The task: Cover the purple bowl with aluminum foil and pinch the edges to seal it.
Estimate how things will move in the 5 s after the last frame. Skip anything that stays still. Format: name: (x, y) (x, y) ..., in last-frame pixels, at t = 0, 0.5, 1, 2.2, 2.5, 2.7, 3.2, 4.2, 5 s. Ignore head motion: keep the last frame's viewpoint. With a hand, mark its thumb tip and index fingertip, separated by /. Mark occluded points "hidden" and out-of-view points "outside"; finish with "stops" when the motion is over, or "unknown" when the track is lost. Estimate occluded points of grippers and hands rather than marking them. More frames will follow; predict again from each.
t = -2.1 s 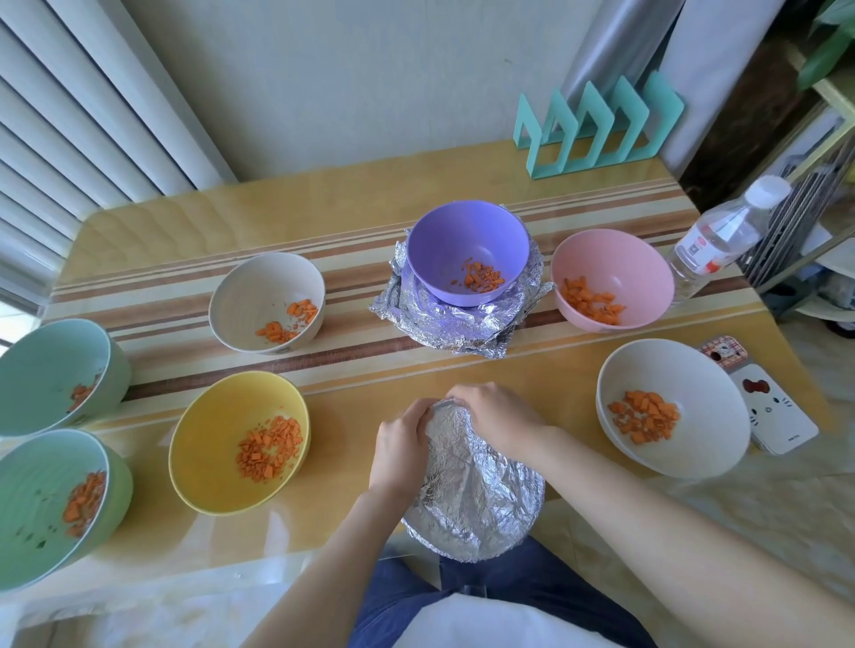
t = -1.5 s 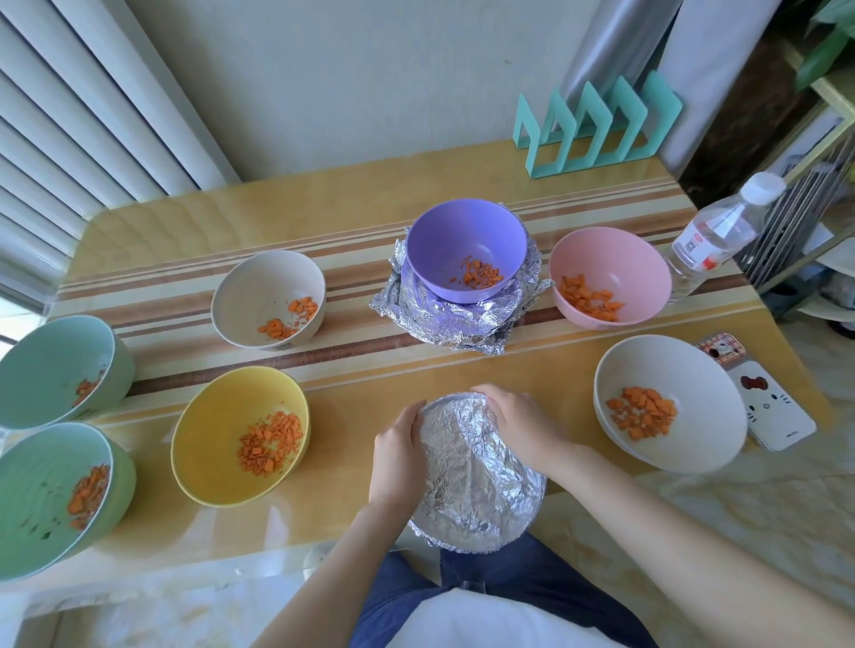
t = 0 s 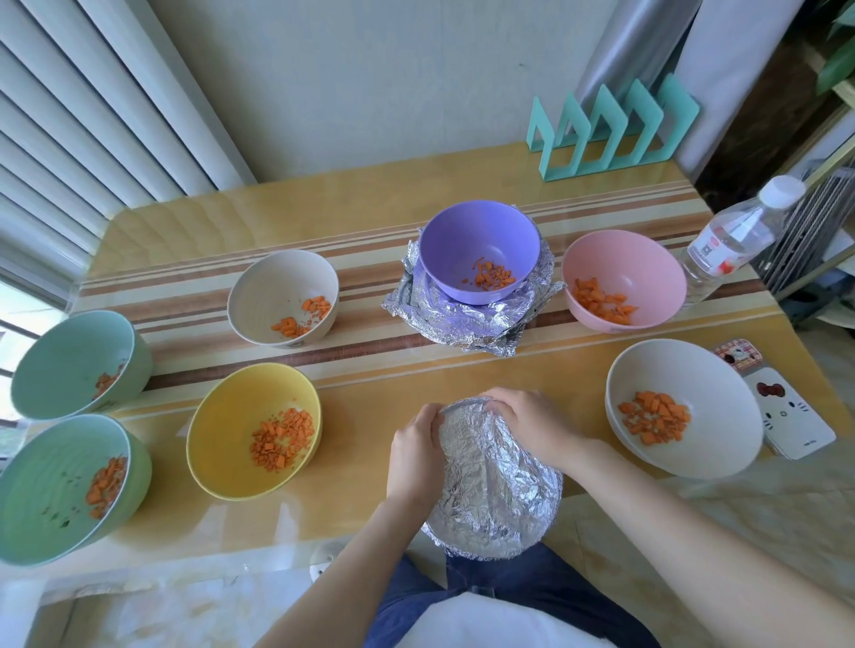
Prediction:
foil-covered bowl: (489, 478) (487, 476) (488, 478) (488, 477) (488, 478) (488, 478) (489, 479) (497, 492) (499, 493)
left hand: (432, 416)/(450, 416) (443, 409)/(452, 395) (439, 407)/(445, 407) (425, 420)/(440, 417) (439, 413)/(449, 401) (434, 413)/(451, 406) (435, 412)/(450, 416) (436, 427)/(455, 424) (442, 428)/(459, 427)
right hand: (489, 401)/(477, 399) (504, 404)/(482, 390) (487, 401)/(464, 397) (501, 402)/(492, 394) (502, 406)/(494, 385) (513, 412)/(503, 393) (506, 405)/(496, 407) (486, 401)/(468, 404) (493, 406)/(480, 403)

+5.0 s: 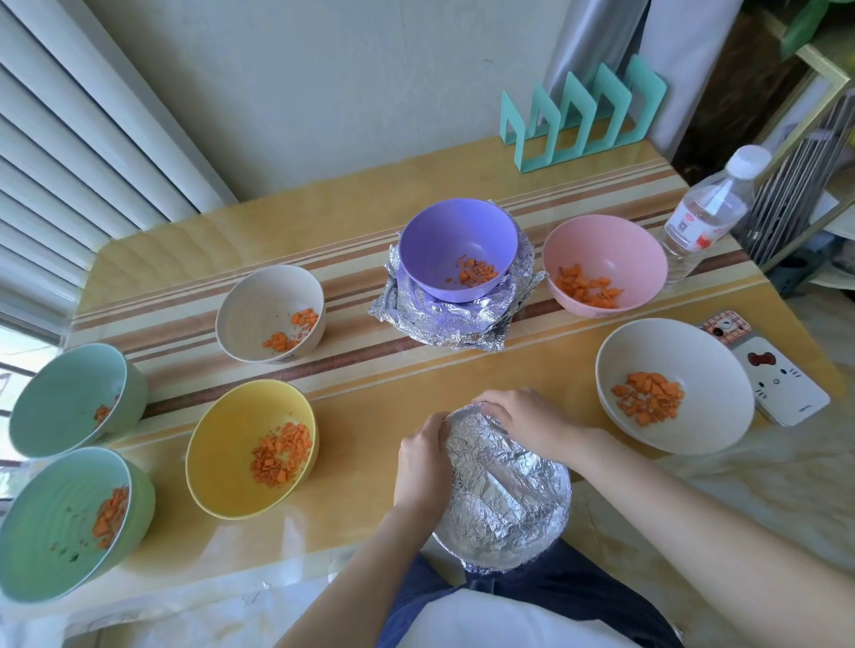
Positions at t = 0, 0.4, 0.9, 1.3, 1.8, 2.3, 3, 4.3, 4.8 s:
left hand: (436, 428)/(454, 426) (427, 433)/(445, 433) (447, 418)/(464, 412) (451, 420)/(457, 427) (446, 426)/(454, 433) (452, 421)/(460, 425) (454, 420)/(469, 419) stops
right hand: (485, 402)/(473, 400) (501, 403)/(488, 395) (496, 415)/(469, 401) (496, 414)/(470, 411) (502, 406)/(488, 401) (506, 406)/(473, 395) (506, 406)/(478, 404) (507, 414)/(488, 397) (487, 403)/(474, 401)

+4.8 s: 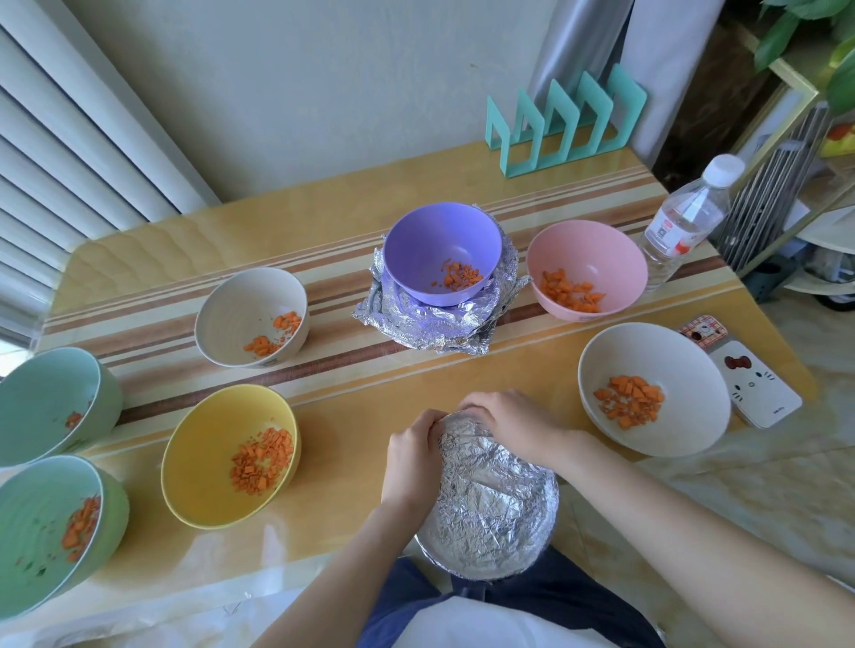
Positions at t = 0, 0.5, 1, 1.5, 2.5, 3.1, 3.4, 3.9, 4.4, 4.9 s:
foil-covered bowl: (485, 494) (480, 493) (454, 496) (437, 494) (435, 490) (435, 488) (434, 488) (441, 486) stops
left hand: (433, 423)/(453, 420) (415, 444)/(438, 421) (405, 426)/(423, 423) (386, 428)/(404, 422) (390, 416)/(407, 416) (384, 417)/(400, 416) (382, 418)/(396, 417) (389, 420)/(399, 413) (403, 411)/(417, 409) (398, 415)/(415, 408)
right hand: (471, 408)/(458, 405) (485, 417)/(457, 397) (463, 414)/(424, 392) (435, 411)/(419, 409) (431, 408)/(419, 402) (460, 416)/(424, 397) (457, 412)/(414, 396) (445, 405)/(436, 402) (450, 408)/(425, 392) (447, 411)/(420, 401)

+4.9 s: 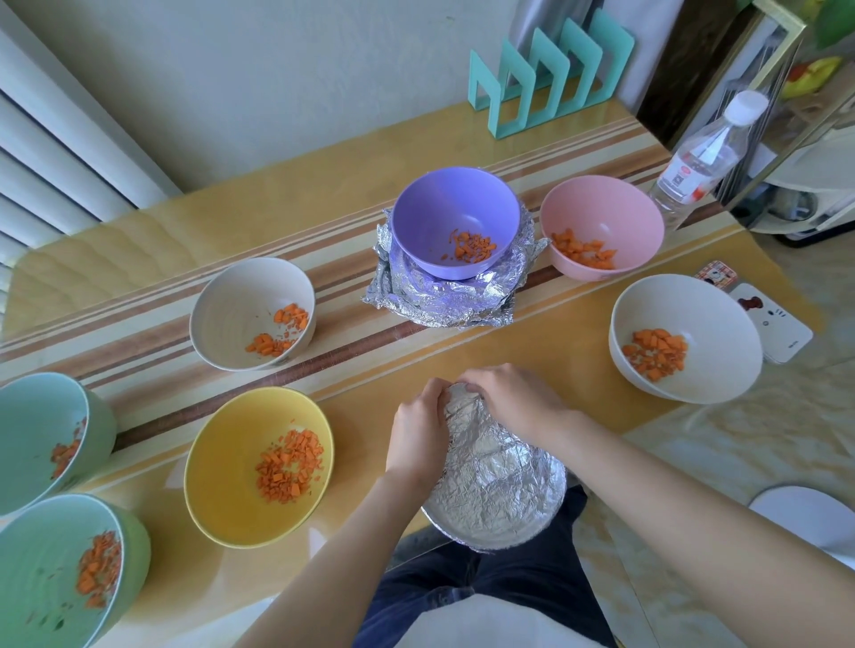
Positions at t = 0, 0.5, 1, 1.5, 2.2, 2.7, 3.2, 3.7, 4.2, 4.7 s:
foil-covered bowl: (492, 466) (493, 467) (497, 466) (498, 472) (504, 483) (496, 477) (495, 459) (489, 444) stops
left hand: (435, 398)/(450, 388) (436, 400)/(452, 392) (441, 401)/(447, 384) (453, 397)/(461, 390) (467, 402)/(463, 404) (449, 402)/(463, 397) (455, 381)/(465, 376) (447, 372)/(453, 372) (449, 366)/(456, 365) (443, 368)/(450, 365)
right hand: (484, 387)/(453, 380) (496, 388)/(472, 380) (490, 380)/(475, 374) (484, 388)/(473, 386) (496, 399)/(480, 390) (494, 397)/(465, 382) (506, 387)/(465, 368) (491, 367)/(474, 352) (483, 366)/(459, 357) (488, 361)/(475, 352)

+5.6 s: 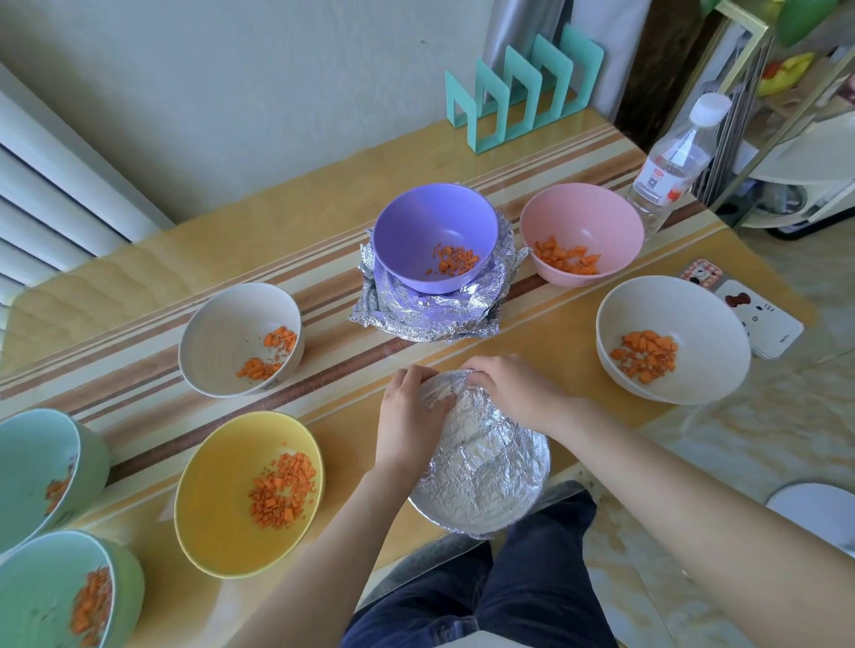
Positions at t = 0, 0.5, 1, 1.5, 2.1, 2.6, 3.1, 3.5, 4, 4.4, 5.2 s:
foil-covered bowl: (476, 454) (480, 461) (482, 470) (487, 483) (476, 480) (481, 484) (481, 478) (477, 477) (477, 481) (489, 489) (479, 471)
left hand: (453, 397)/(440, 379) (432, 390)/(441, 389) (425, 403)/(432, 403) (442, 403)/(449, 403) (427, 404)/(437, 409) (434, 405)/(444, 409) (435, 400)/(444, 399) (419, 407)/(431, 385) (418, 420)/(439, 403) (438, 412)/(438, 421) (436, 395)/(435, 402)
right hand: (472, 374)/(462, 371) (478, 384)/(455, 382) (473, 387)/(470, 393) (478, 402)/(464, 406) (489, 399)/(453, 384) (481, 399)/(457, 399) (477, 393)/(461, 398) (498, 399)/(462, 382) (479, 400)/(451, 395) (460, 398)/(451, 401) (466, 384)/(453, 384)

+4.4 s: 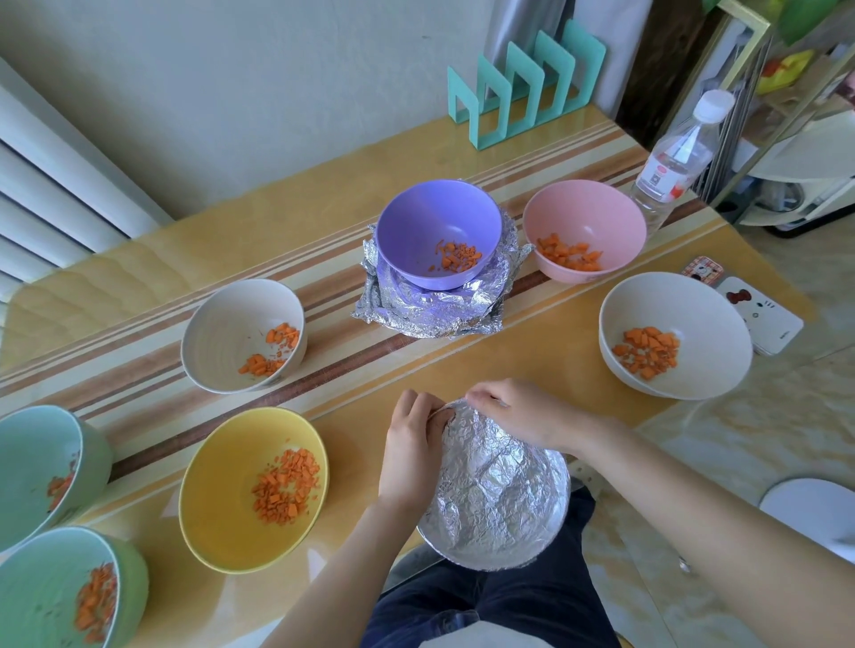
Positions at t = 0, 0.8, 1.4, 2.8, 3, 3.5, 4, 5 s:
foil-covered bowl: (493, 484) (484, 466) (486, 464) (482, 470) (486, 467) (481, 465) (481, 466) (488, 463)
left hand: (442, 407)/(442, 416) (440, 390)/(439, 397) (428, 394)/(436, 399) (418, 413)/(439, 405) (415, 415)/(438, 401) (444, 392)/(460, 379) (438, 390)/(447, 388) (415, 419)/(439, 392)
right hand: (464, 393)/(455, 397) (470, 379)/(457, 379) (503, 386)/(470, 365) (483, 388)/(463, 381) (500, 387)/(478, 380) (512, 390)/(497, 377) (496, 388)/(462, 374) (505, 383)/(480, 364)

